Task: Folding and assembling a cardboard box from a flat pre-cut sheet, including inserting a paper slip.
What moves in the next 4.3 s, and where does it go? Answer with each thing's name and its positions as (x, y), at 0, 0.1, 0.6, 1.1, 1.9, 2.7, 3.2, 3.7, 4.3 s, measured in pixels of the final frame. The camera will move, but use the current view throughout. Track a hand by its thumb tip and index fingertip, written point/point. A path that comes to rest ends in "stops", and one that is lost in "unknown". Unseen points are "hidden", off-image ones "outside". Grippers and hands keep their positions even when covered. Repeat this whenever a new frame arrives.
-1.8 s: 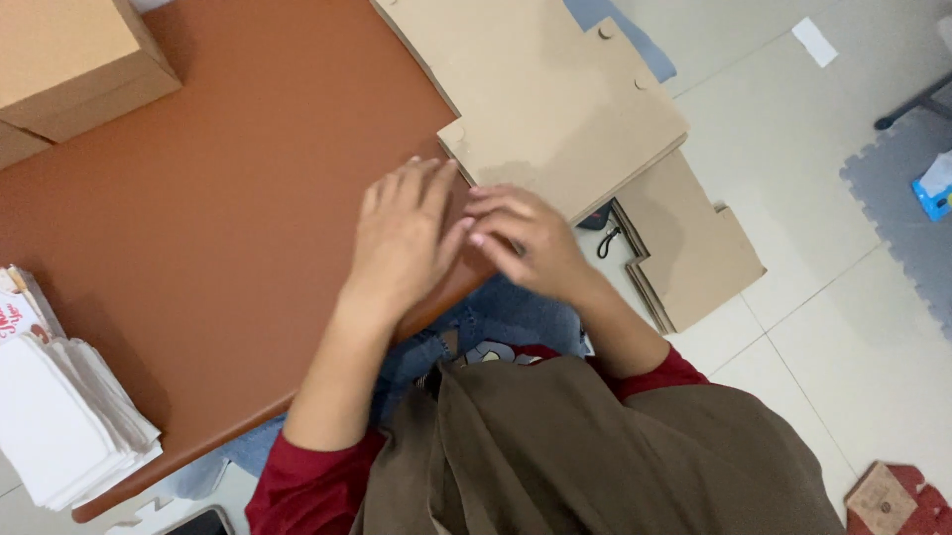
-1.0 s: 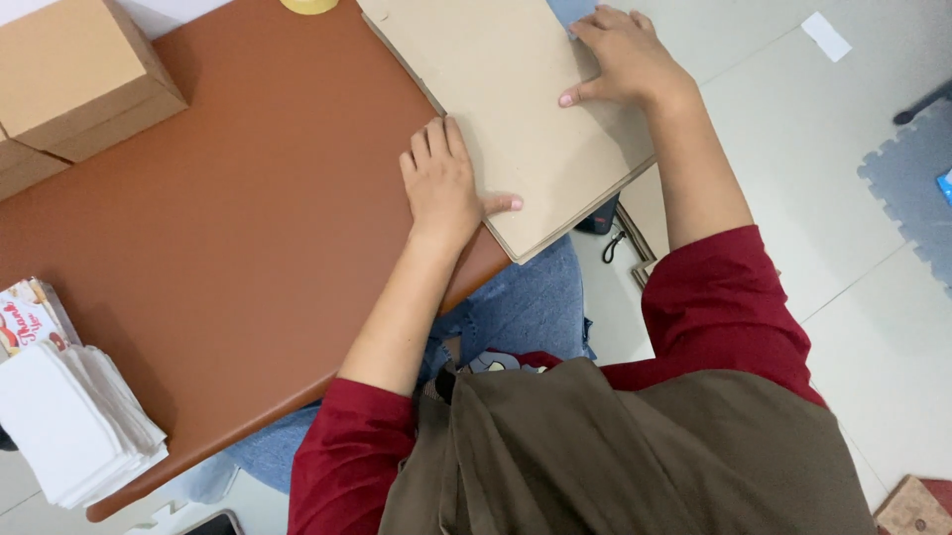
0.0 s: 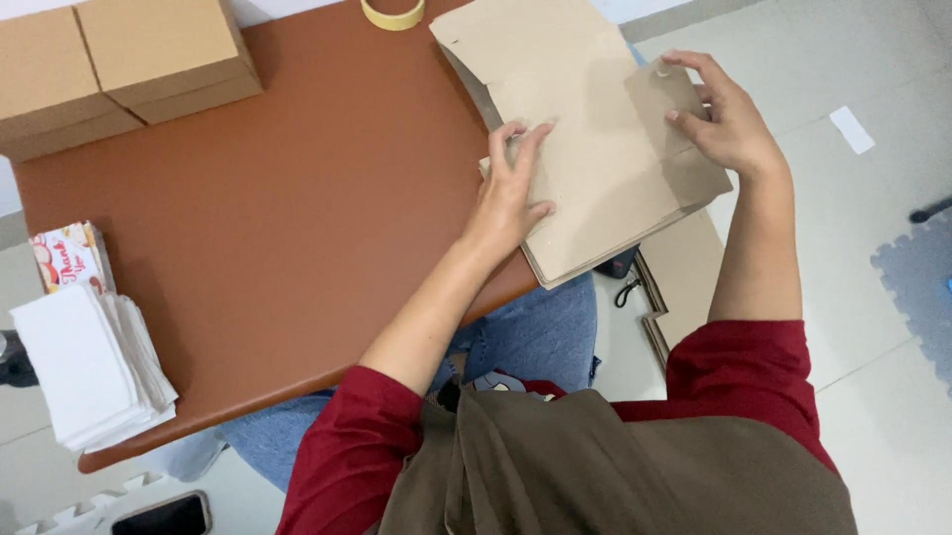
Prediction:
pre-cut brown cardboard box sheet: (577, 126) (572, 124) (377, 262) (311, 262) (323, 246) (337, 242) (330, 244) (335, 252) (329, 284)
left hand: (547, 215)/(551, 129) (540, 196)/(544, 131) (329, 314)/(317, 279) (273, 335)/(226, 313) (289, 342)/(228, 322) (272, 343)/(264, 310) (345, 388)/(282, 307) (358, 389)/(300, 311) (268, 374)/(276, 369)
right hand: (675, 115)/(664, 63) (680, 113)/(665, 81) (482, 230)/(454, 221) (419, 296)/(423, 252) (419, 287)/(417, 264) (298, 399)/(284, 331) (412, 342)/(407, 266) (420, 346)/(409, 274) (454, 300)/(443, 294)

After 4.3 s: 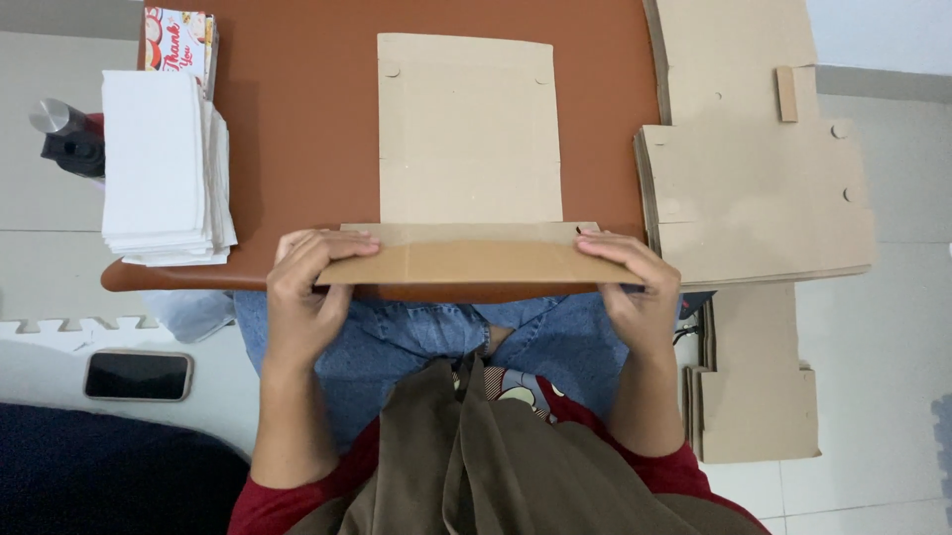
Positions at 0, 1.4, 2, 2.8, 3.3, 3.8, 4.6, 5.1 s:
pre-cut brown cardboard box sheet: (470, 186) (465, 152) (467, 152) (452, 165) (443, 170) (443, 171) (446, 173) (451, 156)
left hand: (362, 257)/(377, 255) (369, 204)/(356, 144) (363, 203)/(358, 154) (435, 219)/(393, 151) (435, 210)/(430, 163) (445, 206)/(444, 161) (446, 207)/(444, 163) (492, 292)/(480, 198)
right hand: (581, 261)/(576, 250) (466, 200)/(473, 150) (460, 240)/(454, 186) (492, 253)/(514, 213) (535, 227)/(573, 189) (492, 230)/(512, 173) (513, 268)/(527, 209) (564, 222)/(550, 190)

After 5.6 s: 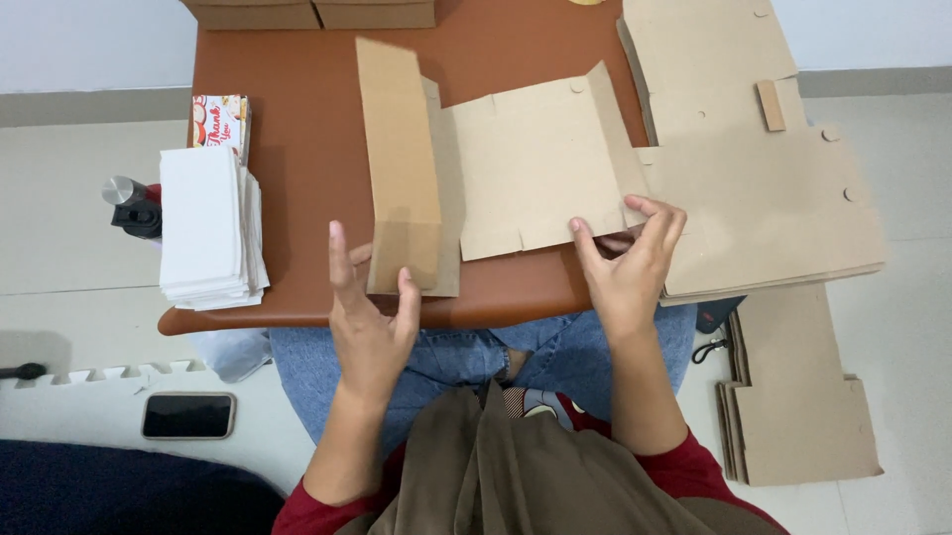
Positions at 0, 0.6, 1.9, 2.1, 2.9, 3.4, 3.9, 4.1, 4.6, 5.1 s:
pre-cut brown cardboard box sheet: (488, 178) (495, 173) (443, 180) (443, 177) (438, 177) (440, 180) (447, 185) (460, 180) (450, 173) (501, 149)
left hand: (403, 272)/(323, 226) (411, 268)/(404, 233) (417, 257)/(427, 214) (419, 257)/(428, 214) (419, 253)/(423, 206) (428, 288)/(374, 219) (388, 276)/(342, 224) (380, 290)/(342, 239) (468, 339)/(481, 284) (573, 278)/(595, 241)
right hand: (577, 220)/(626, 205) (597, 207)/(660, 174) (476, 153)/(479, 126) (479, 147)/(488, 107) (491, 268)/(496, 219) (455, 260)/(472, 191) (539, 199)/(540, 177) (564, 190)/(593, 165) (548, 195)/(564, 143) (595, 260)/(605, 230)

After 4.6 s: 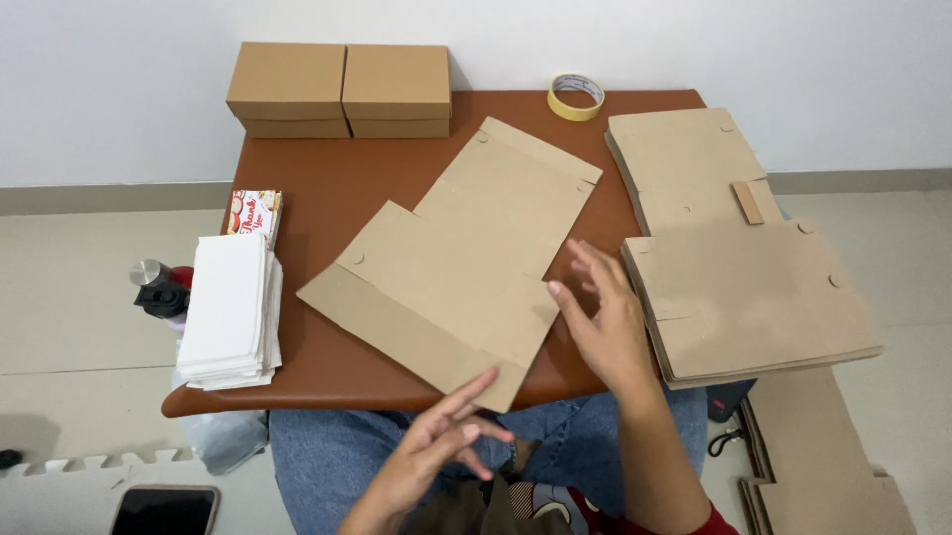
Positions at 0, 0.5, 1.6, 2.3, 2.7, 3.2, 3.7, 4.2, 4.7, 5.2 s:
pre-cut brown cardboard box sheet: (464, 265) (510, 244) (534, 256) (533, 257) (528, 258) (519, 253) (519, 257) (517, 257) (520, 251) (524, 246)
left hand: (480, 426)/(492, 370) (582, 364)/(600, 328) (506, 387)/(504, 341) (573, 398)/(576, 350) (559, 368)/(561, 358) (560, 364)/(562, 309) (564, 368)/(563, 312) (561, 367)/(554, 323) (480, 413)/(440, 370) (547, 428)/(518, 361)
right hand: (555, 285)/(567, 240) (602, 347)/(609, 318) (549, 389)/(572, 335) (599, 353)/(581, 327) (596, 348)/(601, 321) (600, 340)/(577, 304) (572, 265)/(564, 244) (572, 350)/(572, 310) (572, 348)/(575, 301) (574, 347)/(575, 300)

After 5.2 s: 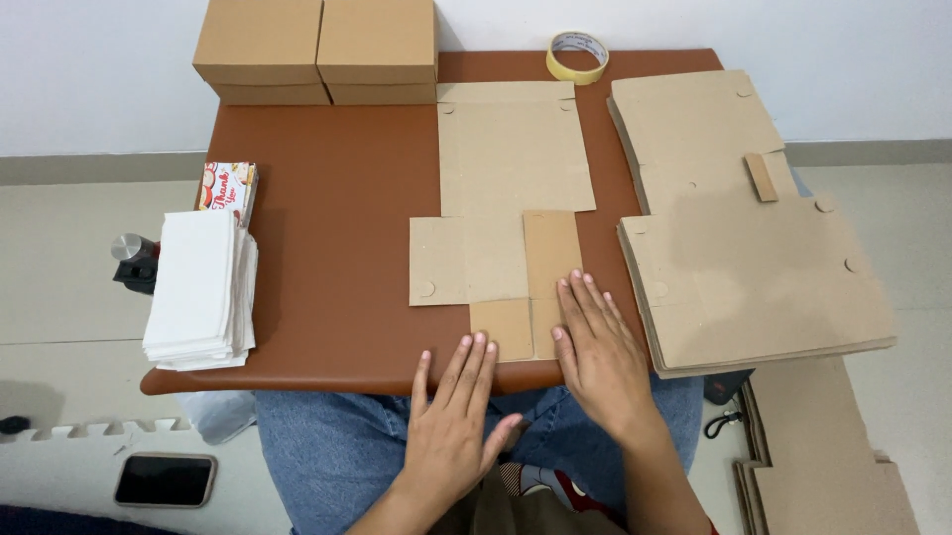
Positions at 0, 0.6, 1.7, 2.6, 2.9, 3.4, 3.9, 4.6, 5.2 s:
pre-cut brown cardboard box sheet: (506, 223) (510, 225) (516, 223) (506, 298) (503, 298) (499, 297) (501, 296) (503, 296) (510, 297)
left hand: (524, 414)/(495, 345) (496, 334)/(423, 272) (532, 299)/(503, 209) (527, 386)/(529, 319) (527, 391)/(525, 320) (524, 376)/(523, 317) (506, 346)/(432, 280) (479, 286)/(471, 260) (481, 286)/(462, 229)
right hand: (557, 331)/(560, 281) (555, 331)/(560, 287) (521, 382)/(540, 293) (549, 372)/(571, 296) (535, 336)/(565, 273) (516, 299)/(534, 245) (514, 295)/(536, 239) (512, 298)/(537, 248) (513, 301)/(537, 249)

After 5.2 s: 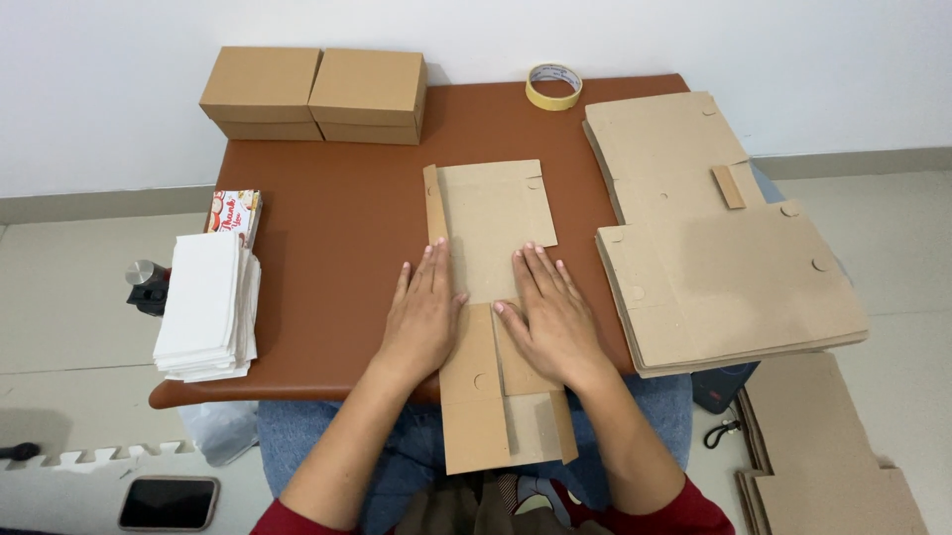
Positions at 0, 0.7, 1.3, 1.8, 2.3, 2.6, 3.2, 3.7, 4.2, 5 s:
pre-cut brown cardboard box sheet: (491, 305) (492, 301) (489, 302) (493, 303) (499, 303) (464, 311) (445, 280) (440, 261) (433, 259) (430, 269)
left hand: (463, 295)/(444, 243) (486, 231)/(447, 191) (485, 229)/(449, 191) (482, 231)/(450, 193) (453, 204)/(444, 172) (390, 209)/(378, 175) (359, 270)/(332, 269) (374, 315)/(350, 306) (519, 304)/(525, 277) (544, 318)/(539, 341)
right hand: (493, 307)/(515, 259) (523, 275)/(527, 260) (488, 257)/(507, 223) (468, 198)/(500, 170) (503, 354)/(529, 280) (569, 438)/(571, 378) (611, 272)/(598, 263) (581, 202)/(578, 163) (596, 288)/(603, 286) (545, 292)/(545, 297)

